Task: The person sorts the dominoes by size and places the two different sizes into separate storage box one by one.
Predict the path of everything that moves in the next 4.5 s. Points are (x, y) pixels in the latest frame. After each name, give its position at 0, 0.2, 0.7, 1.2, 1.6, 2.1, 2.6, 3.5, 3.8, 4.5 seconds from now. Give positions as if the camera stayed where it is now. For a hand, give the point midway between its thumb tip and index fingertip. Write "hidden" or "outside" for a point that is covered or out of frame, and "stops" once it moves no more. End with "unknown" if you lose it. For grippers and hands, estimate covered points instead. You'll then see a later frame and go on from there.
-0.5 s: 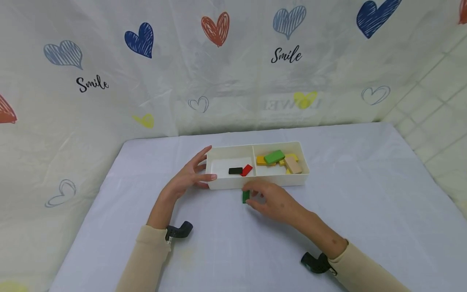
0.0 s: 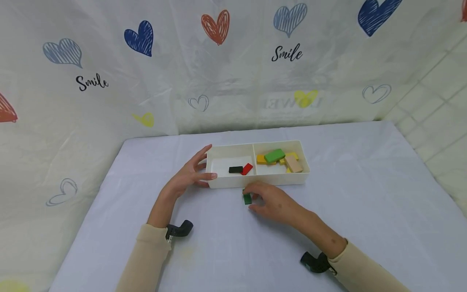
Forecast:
small dark green domino: (247, 199) (250, 201) (250, 204) (248, 203) (247, 199) (246, 194) (245, 190) (243, 181) (242, 176) (245, 169)
right hand: (253, 204) (252, 205) (252, 208) (251, 207) (250, 202) (249, 198) (247, 193) (246, 183) (245, 178) (247, 171)

